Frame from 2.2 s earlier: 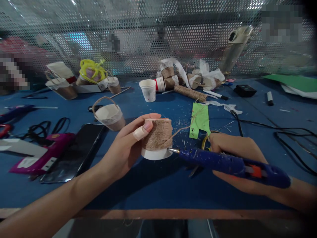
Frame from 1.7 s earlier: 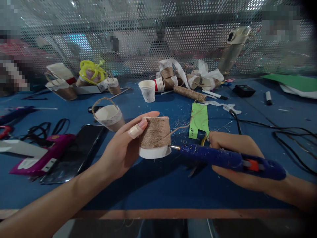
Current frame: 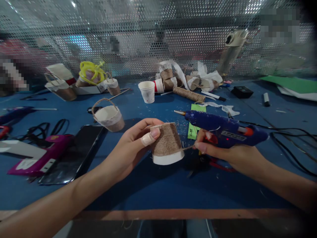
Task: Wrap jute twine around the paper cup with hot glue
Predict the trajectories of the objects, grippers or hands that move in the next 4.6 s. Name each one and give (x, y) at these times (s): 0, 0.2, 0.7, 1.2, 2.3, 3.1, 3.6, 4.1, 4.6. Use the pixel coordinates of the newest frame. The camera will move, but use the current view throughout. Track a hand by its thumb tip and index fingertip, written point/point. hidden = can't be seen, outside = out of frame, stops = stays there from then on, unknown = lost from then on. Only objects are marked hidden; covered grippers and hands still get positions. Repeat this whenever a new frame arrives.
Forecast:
twine-wrapped paper cup: (166, 143) (169, 144) (174, 146) (176, 147) (164, 144) (165, 150) (164, 146) (157, 138) (154, 137)
blue hot glue gun: (223, 129) (220, 128) (219, 128) hidden (214, 133) (229, 145) (212, 134) (231, 157) (228, 153)
left hand: (160, 130)/(161, 128) (161, 132)/(162, 130) (164, 137)/(162, 130) (166, 141)/(164, 133) (164, 131)/(168, 126) (169, 139)/(170, 129) (165, 135)/(170, 130) (153, 125)/(164, 127) (152, 122)/(162, 126)

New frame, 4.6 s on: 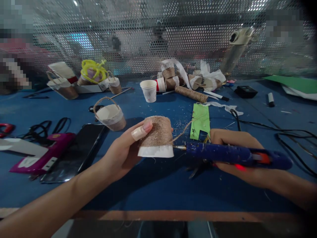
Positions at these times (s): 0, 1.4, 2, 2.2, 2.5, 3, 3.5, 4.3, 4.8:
blue hot glue gun: (233, 155) (231, 158) (230, 164) (228, 162) (228, 166) (225, 163) (226, 167) stops
left hand: (154, 122)/(164, 125) (157, 124)/(162, 121) (161, 127)/(163, 121) (157, 125)/(162, 119) (161, 127)/(163, 119) (154, 121)/(162, 118) (158, 123)/(164, 119) (158, 121)/(164, 119) (163, 125)/(165, 121)
right hand: (211, 156)/(228, 161) (211, 157)/(227, 161) (212, 159)/(227, 165) (211, 157)/(227, 163) (212, 161)/(225, 164) (211, 159)/(225, 164) (212, 162)/(227, 165) (212, 161)/(226, 166) (214, 163)/(225, 167)

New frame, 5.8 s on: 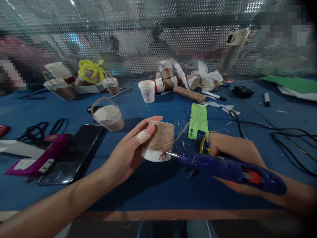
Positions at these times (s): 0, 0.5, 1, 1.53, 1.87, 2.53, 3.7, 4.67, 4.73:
twine-wrapped paper cup: (158, 140) (157, 139) (156, 137) (165, 143) (162, 139) (167, 142) (174, 147) (165, 148) (167, 149)
blue hot glue gun: (225, 169) (226, 167) (239, 147) (220, 133) (228, 134) (222, 128) (215, 131) (235, 125) (235, 126)
left hand: (157, 123)/(162, 120) (155, 122)/(159, 120) (152, 120)/(158, 120) (162, 129)/(164, 126) (162, 127)/(160, 124) (161, 129)/(163, 126) (169, 140)/(168, 134) (165, 133)/(170, 130) (167, 133)/(171, 130)
right hand: (212, 163)/(223, 165) (211, 161)/(224, 166) (208, 148)/(223, 155) (192, 151)/(195, 147) (196, 156)/(202, 154) (193, 146)/(198, 148) (191, 146)/(198, 145) (203, 128)/(209, 128) unknown

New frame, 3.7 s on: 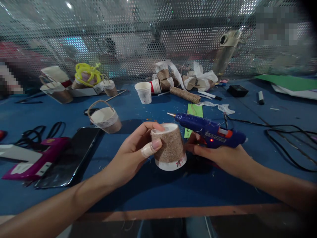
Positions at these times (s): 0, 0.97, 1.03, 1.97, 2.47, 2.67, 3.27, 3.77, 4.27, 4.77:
twine-wrapped paper cup: (168, 146) (161, 148) (162, 149) (157, 142) (151, 133) (152, 133) (152, 135) (155, 137) (151, 136) (152, 136)
blue hot glue gun: (208, 130) (227, 124) (226, 125) (223, 140) (221, 149) (220, 150) (220, 154) (219, 158) stops
spool of jute twine: (185, 95) (182, 98) (183, 98) (197, 99) (206, 100) stops
left hand: (163, 140)/(163, 134) (160, 133)/(166, 130) (161, 134)/(166, 130) (154, 129)/(163, 129) (146, 120)/(157, 120) (148, 123)/(155, 123) (150, 123)/(156, 121) (154, 126)/(156, 121) (151, 124)/(154, 117) (149, 122)/(151, 115)
right hand: (186, 145)/(193, 145) (197, 128)/(203, 128) unknown

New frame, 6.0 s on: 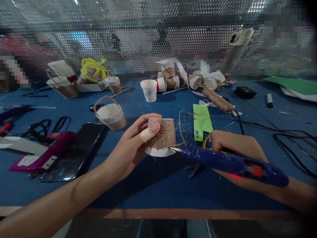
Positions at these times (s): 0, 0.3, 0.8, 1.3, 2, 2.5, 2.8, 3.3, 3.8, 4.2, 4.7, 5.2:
twine-wrapped paper cup: (160, 137) (157, 136) (160, 135) (167, 138) (168, 139) (171, 139) (173, 141) (174, 139) (172, 142) (168, 141) (171, 153) (163, 139)
blue hot glue gun: (229, 163) (226, 159) (250, 145) (221, 134) (227, 128) (223, 127) (220, 127) (219, 128) (218, 141) (221, 128) (248, 131) (236, 125)
left hand: (161, 123)/(160, 119) (154, 119)/(158, 116) (155, 119)/(160, 116) (163, 124)/(165, 121) (164, 126)/(163, 126) (162, 128)/(163, 129) (164, 128)/(165, 131) (164, 126)/(166, 127) (169, 131)/(175, 129) (163, 127)/(171, 128) (173, 139)/(180, 136) (160, 124)/(168, 125)
right hand: (211, 157)/(227, 162) (210, 156)/(225, 159) (213, 144)/(228, 152) (192, 151)/(196, 146) (196, 143)/(200, 147) (194, 142)/(199, 146) (194, 142)/(199, 147) (194, 144)/(197, 145) (193, 160)/(193, 140) (201, 134)/(204, 131) (208, 131)/(217, 133) (208, 131)/(214, 129)

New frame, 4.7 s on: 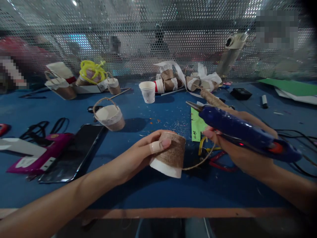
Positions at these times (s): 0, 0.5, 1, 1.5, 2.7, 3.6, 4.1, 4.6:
twine-wrapped paper cup: (168, 153) (161, 140) (156, 134) stops
blue hot glue gun: (241, 132) (230, 126) (230, 152) (229, 154) (229, 155) (229, 157) (228, 160) (227, 158)
left hand: (170, 139)/(177, 136) (158, 125)/(165, 126) (149, 120)/(162, 118) (149, 119)/(164, 118) (150, 118)/(163, 118) (153, 120)/(160, 120) (156, 122)/(161, 120) (156, 123)/(158, 118)
right hand: (204, 131)/(212, 133) (204, 131)/(210, 130) (207, 152)/(222, 157) (207, 152)/(222, 159) (207, 154)/(222, 159) (206, 155)/(222, 159) (207, 157)/(222, 161) (209, 155)/(222, 159)

